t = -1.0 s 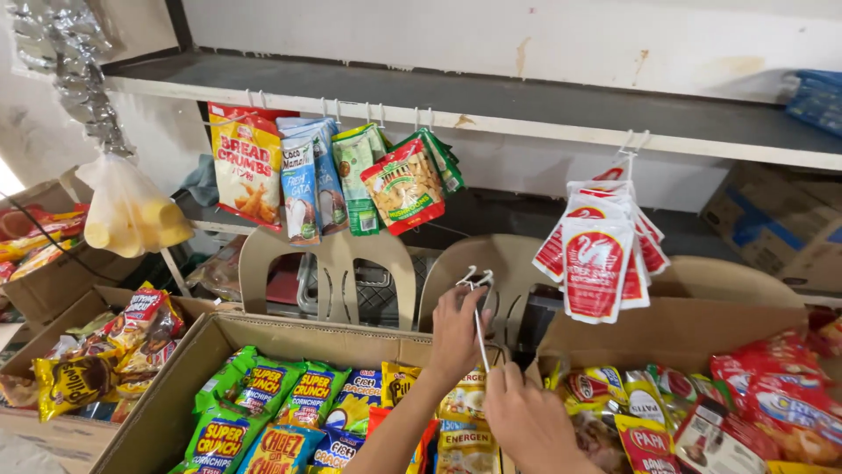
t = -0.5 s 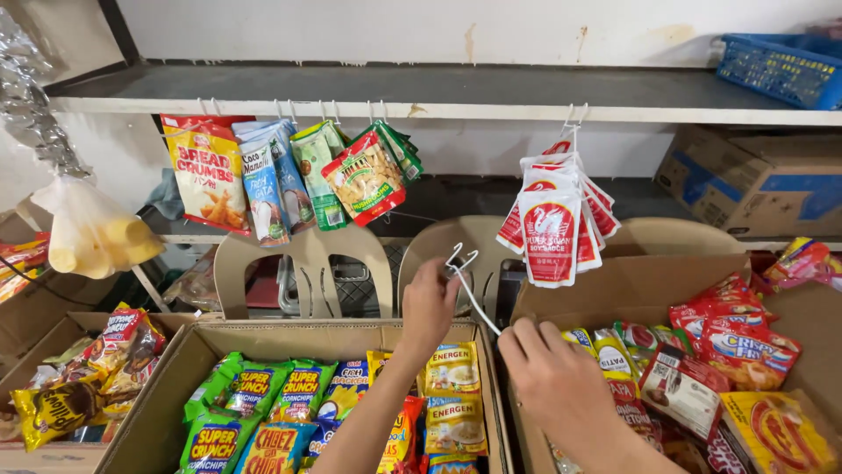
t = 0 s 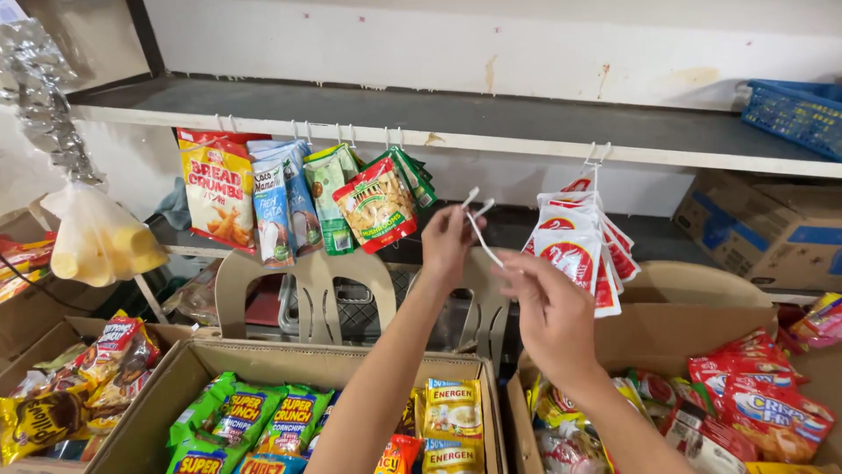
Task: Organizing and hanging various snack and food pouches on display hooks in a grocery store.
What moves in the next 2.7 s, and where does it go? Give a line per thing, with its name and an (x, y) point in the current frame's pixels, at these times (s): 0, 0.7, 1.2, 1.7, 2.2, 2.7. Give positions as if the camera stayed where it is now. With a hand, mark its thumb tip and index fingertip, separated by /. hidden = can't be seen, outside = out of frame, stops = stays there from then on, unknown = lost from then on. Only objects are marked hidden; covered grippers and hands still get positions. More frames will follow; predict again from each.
white wire display hook: (478, 229) (445, 154) (442, 149) (452, 154) stops
left hand: (460, 211)/(469, 214) (433, 151)/(455, 164) (469, 185)/(479, 197) (512, 258)/(510, 261) (583, 270)/(586, 217) (612, 231)/(616, 215)
right hand: (512, 274)/(502, 262) (457, 160)/(449, 154) (450, 192)/(445, 169) (573, 278)/(589, 264) (582, 233)/(608, 185) (589, 222)/(591, 187)

